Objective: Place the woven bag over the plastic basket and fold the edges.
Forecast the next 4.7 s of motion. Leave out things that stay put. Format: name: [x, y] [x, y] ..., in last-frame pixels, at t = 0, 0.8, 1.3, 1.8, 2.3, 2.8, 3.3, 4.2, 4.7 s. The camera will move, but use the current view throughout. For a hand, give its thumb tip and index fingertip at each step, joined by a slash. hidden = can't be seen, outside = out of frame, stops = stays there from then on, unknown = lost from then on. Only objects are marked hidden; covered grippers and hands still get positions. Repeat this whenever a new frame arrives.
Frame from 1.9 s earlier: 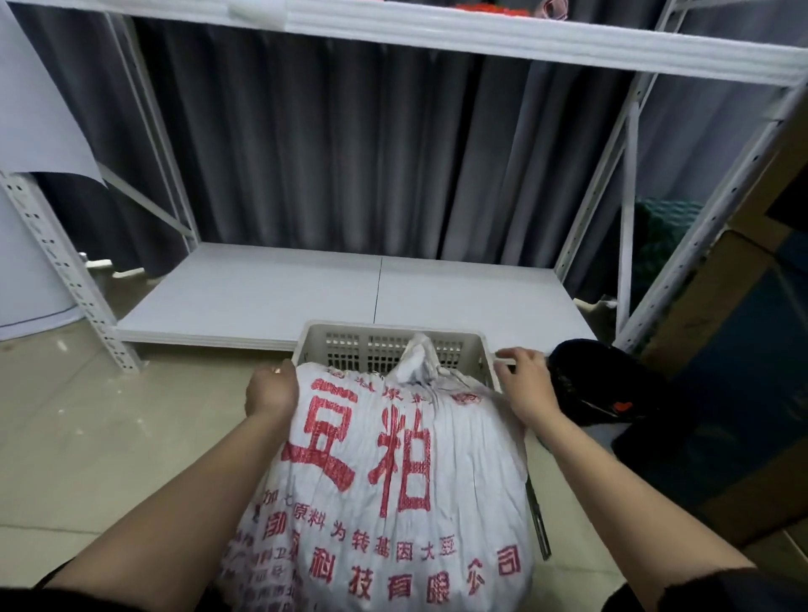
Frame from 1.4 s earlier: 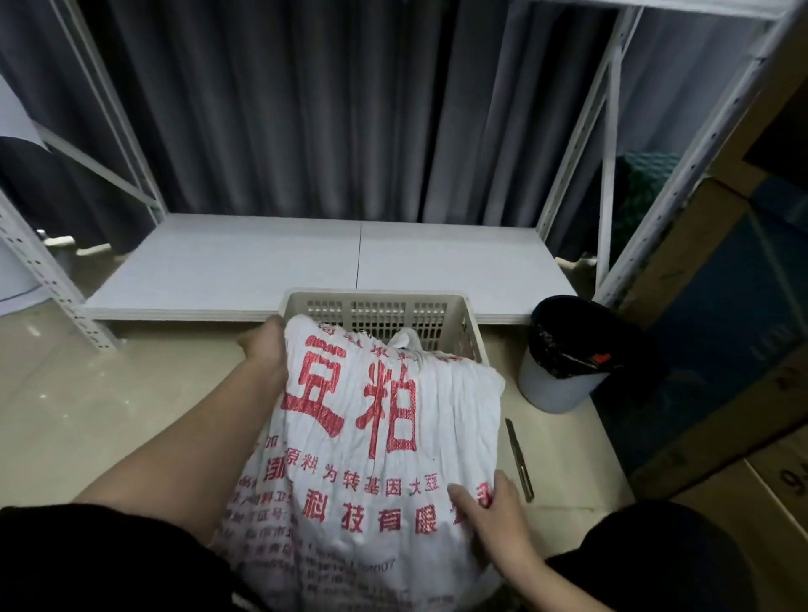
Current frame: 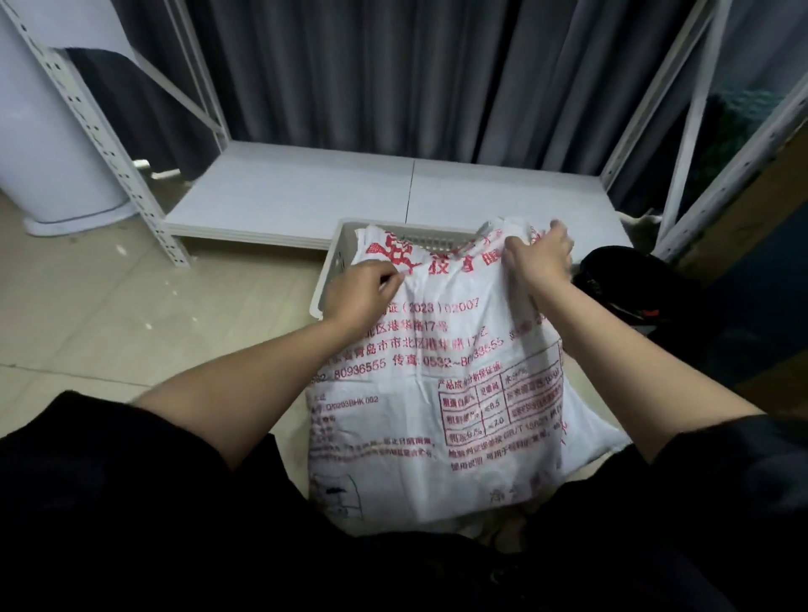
white woven bag with red print: [442, 385] [439, 332] [423, 326] [426, 304] [420, 309] [434, 306] [425, 303] [445, 258] [456, 198]
left hand: [402, 268]/[400, 274] [413, 182]/[413, 197] [419, 178]/[416, 198] [404, 335]/[384, 287] [380, 349]/[369, 329] [402, 339]/[389, 291] [405, 290]/[387, 267] [296, 324]/[317, 253] [372, 44]/[372, 61]
right hand: [510, 239]/[552, 224] [426, 327]/[471, 290] [418, 281]/[431, 279] [434, 246]/[435, 238] [440, 240]/[437, 231] [505, 325]/[531, 301] [520, 328]/[525, 336] [590, 142]/[581, 161] [480, 265]/[493, 192]

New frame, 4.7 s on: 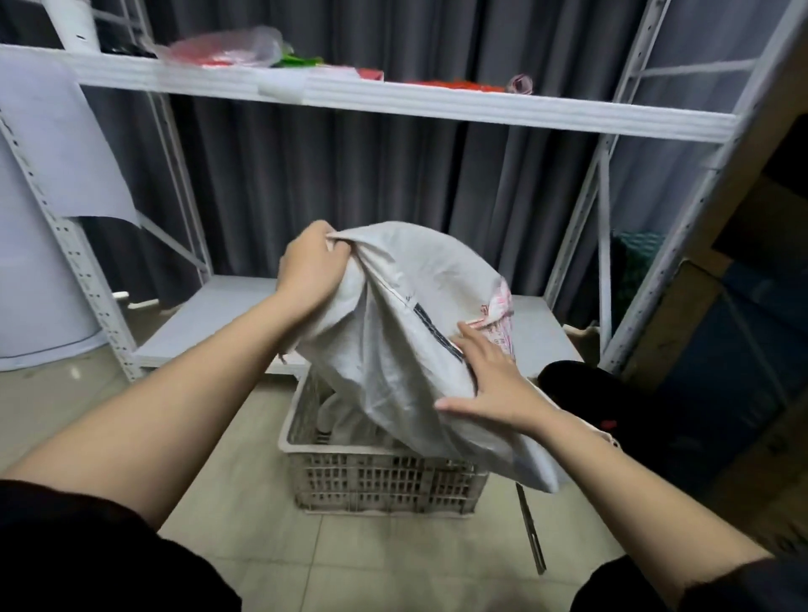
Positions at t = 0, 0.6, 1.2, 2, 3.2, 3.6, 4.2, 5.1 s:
white woven bag with red print: [410, 347] [420, 350] [401, 342] [427, 355] [404, 271] [400, 307] [403, 337] [404, 359]
left hand: [340, 239]/[340, 248] [308, 335]/[319, 296] [290, 224]/[300, 209] [406, 294]/[399, 305] [308, 182]/[315, 169] [308, 206]/[317, 196] [318, 297]/[322, 288] [341, 327]/[337, 305]
right hand: [434, 407]/[442, 337] [502, 306]/[499, 293] [515, 247]/[508, 245] [479, 265]/[492, 290] [515, 208]/[500, 177] [500, 217]/[486, 194] [501, 287]/[483, 282] [461, 341]/[464, 309]

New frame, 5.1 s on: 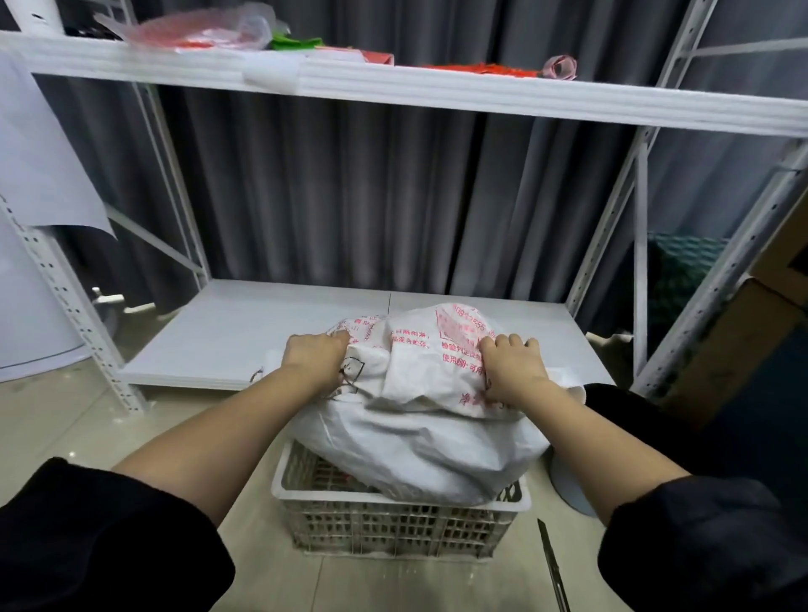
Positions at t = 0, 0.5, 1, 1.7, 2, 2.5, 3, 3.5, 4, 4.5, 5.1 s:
white woven bag with red print: [417, 404] [434, 314] [424, 352] [423, 410] [425, 413] [417, 418] [408, 397] [413, 354] [421, 372] [423, 411] [419, 405]
left hand: [342, 365]/[338, 337] [323, 177]/[315, 150] [313, 238]/[325, 211] [361, 346]/[358, 311] [365, 384]/[360, 315] [359, 366]/[359, 339] [361, 256]/[362, 256] [324, 216]/[319, 209] [335, 273]/[326, 249] [337, 352]/[360, 336] [372, 381]/[347, 325]
right hand: [485, 381]/[488, 341] [544, 213]/[560, 180] [560, 232]/[553, 208] [503, 384]/[501, 357] [486, 375]/[487, 312] [467, 406]/[473, 317] [477, 372]/[492, 306] [511, 230]/[513, 209] [527, 273]/[526, 249] [494, 395]/[498, 363] [481, 401]/[491, 312]

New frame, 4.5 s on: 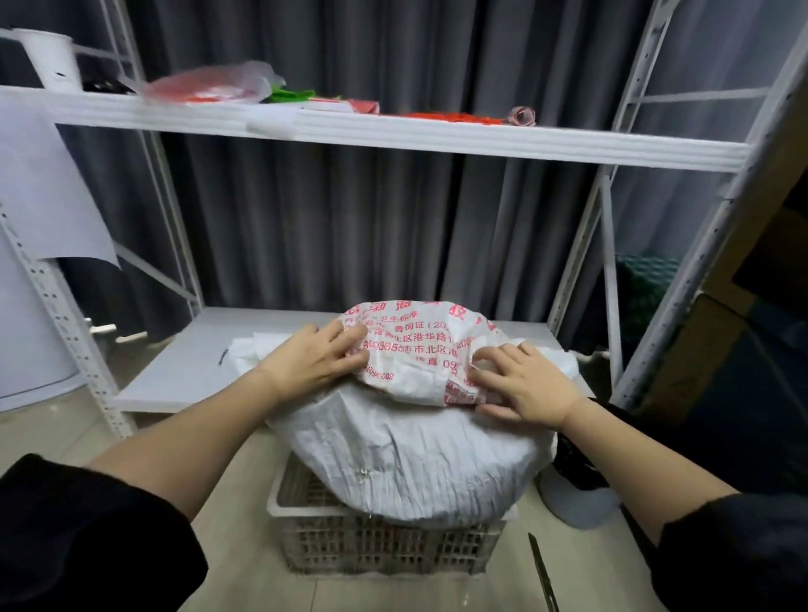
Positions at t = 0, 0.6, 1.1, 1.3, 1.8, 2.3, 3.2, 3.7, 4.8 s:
white woven bag with red print: [410, 416] [407, 413] [409, 407] [402, 361] [396, 340] [397, 379] [415, 400] [422, 404] [408, 326]
left hand: [332, 366]/[352, 351] [364, 389]/[340, 342] [356, 335]/[354, 318] [343, 252]/[335, 235] [327, 221]/[306, 199] [316, 326]/[309, 306] [341, 372]/[345, 346] [369, 432]/[365, 366] [326, 204]/[305, 203]
right hand: [474, 400]/[477, 372] [464, 408]/[471, 327] [475, 402]/[479, 349] [483, 301]/[488, 283] [487, 256]/[482, 234] [489, 323]/[474, 310] [452, 403]/[469, 321] [476, 407]/[470, 371] [482, 228]/[479, 186]

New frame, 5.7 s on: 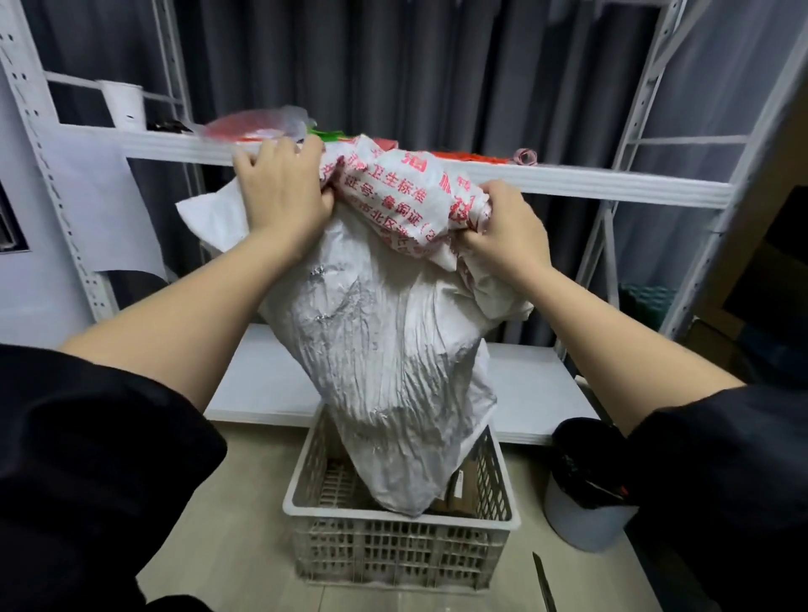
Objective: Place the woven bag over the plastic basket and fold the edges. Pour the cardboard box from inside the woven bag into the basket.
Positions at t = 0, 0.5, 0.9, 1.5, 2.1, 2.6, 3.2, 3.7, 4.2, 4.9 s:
white woven bag with red print: [385, 309] [409, 362] [407, 379] [386, 388] [407, 339] [412, 345] [441, 367] [418, 354] [318, 269] [184, 358]
left hand: [321, 184]/[308, 154] [367, 329]/[360, 244] [351, 332]/[346, 305] [326, 348]/[348, 328] [354, 287]/[353, 267] [357, 278]/[346, 255] [398, 345]/[400, 255] [392, 262]/[370, 239] [311, 198]/[278, 166] [181, 301]/[141, 273]
right hand: [462, 229]/[473, 198] [506, 291]/[506, 266] [480, 359]/[486, 323] [443, 380]/[446, 331] [465, 286]/[487, 265] [461, 278]/[492, 262] [473, 307]/[482, 289] [446, 270]/[454, 219] [386, 248]/[394, 167] [293, 328]/[316, 279]

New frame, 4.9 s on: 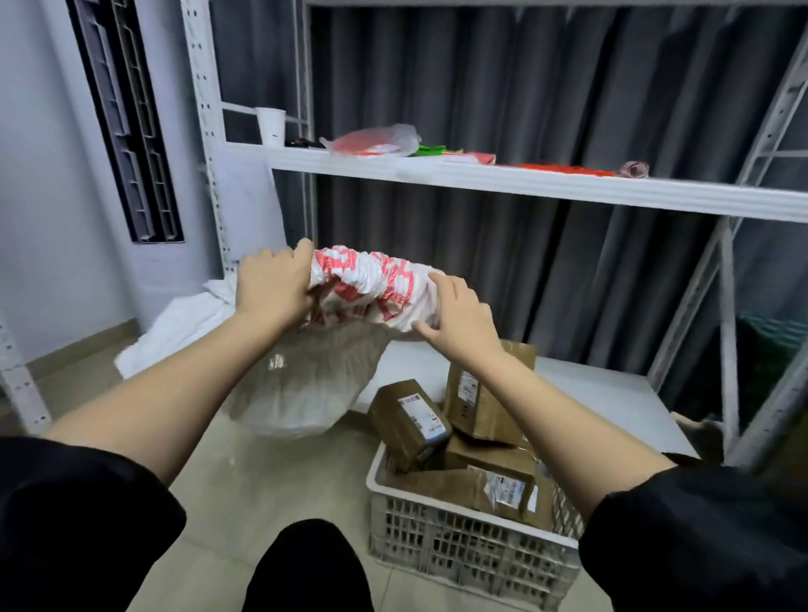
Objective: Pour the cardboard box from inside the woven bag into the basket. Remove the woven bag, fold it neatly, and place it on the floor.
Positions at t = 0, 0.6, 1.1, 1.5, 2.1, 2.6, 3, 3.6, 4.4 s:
white woven bag with red print: [322, 328] [252, 333] [269, 346] [279, 355] [319, 381] [307, 334] [259, 370] [216, 382] [273, 386]
left hand: [323, 282]/[298, 258] [226, 310]/[220, 304] [209, 297]/[233, 301] [195, 273]/[227, 300] [224, 320]/[188, 311] [247, 306]/[237, 286] [172, 254]/[197, 271] [91, 265]/[127, 257] [54, 288]/[71, 293]
right hand: [408, 313]/[429, 273] [314, 341]/[322, 358] [266, 318]/[292, 334] [312, 274]/[280, 310] [330, 311]/[309, 278] [386, 264]/[366, 224] [399, 304]/[428, 306] [345, 312]/[346, 324] [411, 277]/[413, 286]

